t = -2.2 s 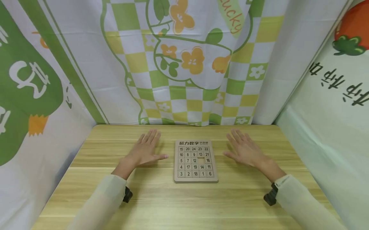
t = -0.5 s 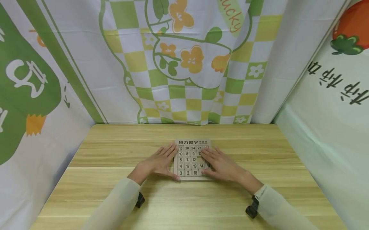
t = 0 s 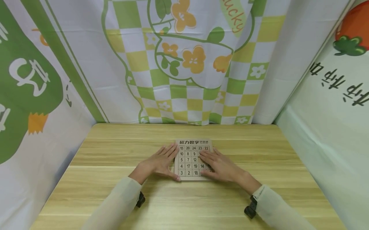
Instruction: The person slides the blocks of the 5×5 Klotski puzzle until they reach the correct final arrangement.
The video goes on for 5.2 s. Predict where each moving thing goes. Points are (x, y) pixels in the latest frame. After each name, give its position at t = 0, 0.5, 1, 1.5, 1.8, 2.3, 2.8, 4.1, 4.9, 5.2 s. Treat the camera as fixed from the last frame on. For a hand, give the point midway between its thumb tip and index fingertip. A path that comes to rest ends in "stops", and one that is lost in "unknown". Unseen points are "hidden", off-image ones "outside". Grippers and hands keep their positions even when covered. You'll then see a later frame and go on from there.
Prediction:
right hand: (202, 162) (203, 167) (203, 165) (197, 162) (193, 162) (197, 161) (200, 160) (194, 167) (192, 162) (192, 161)

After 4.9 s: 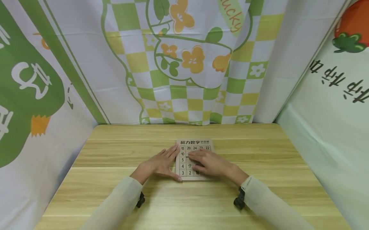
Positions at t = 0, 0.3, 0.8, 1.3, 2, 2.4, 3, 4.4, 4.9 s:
right hand: (192, 161) (193, 161) (201, 160) (206, 161) (207, 165) (207, 166) (200, 166) (206, 172) (206, 176)

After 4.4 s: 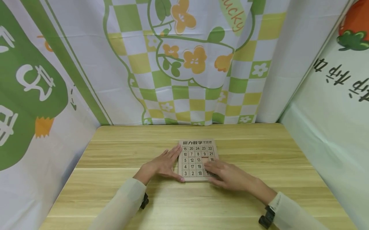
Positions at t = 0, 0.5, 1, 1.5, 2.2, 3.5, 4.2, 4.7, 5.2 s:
right hand: (209, 173) (209, 176) (209, 172) (208, 168) (205, 171) (208, 171) (209, 172) (208, 174) (205, 180)

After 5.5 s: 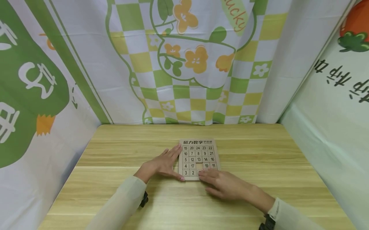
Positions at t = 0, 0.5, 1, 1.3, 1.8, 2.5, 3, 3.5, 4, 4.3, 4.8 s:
right hand: (204, 182) (204, 175) (203, 173) (203, 173) (202, 173) (193, 178) (194, 179) unknown

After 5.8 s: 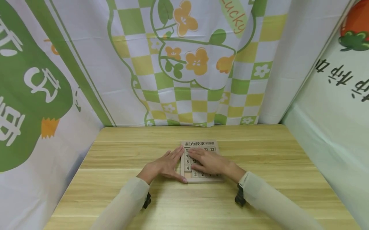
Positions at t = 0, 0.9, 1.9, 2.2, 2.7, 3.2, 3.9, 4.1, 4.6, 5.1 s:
right hand: (192, 159) (196, 166) (218, 155) (217, 155) (211, 156) (212, 156) (219, 170) (220, 176) (220, 178) (219, 172)

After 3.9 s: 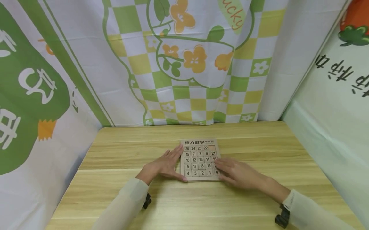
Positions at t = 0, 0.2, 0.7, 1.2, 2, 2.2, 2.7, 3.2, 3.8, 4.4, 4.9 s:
right hand: (219, 169) (220, 175) (220, 177) (219, 170) (210, 178) (204, 180) (195, 180) (202, 179) (204, 177) (198, 162) (192, 157)

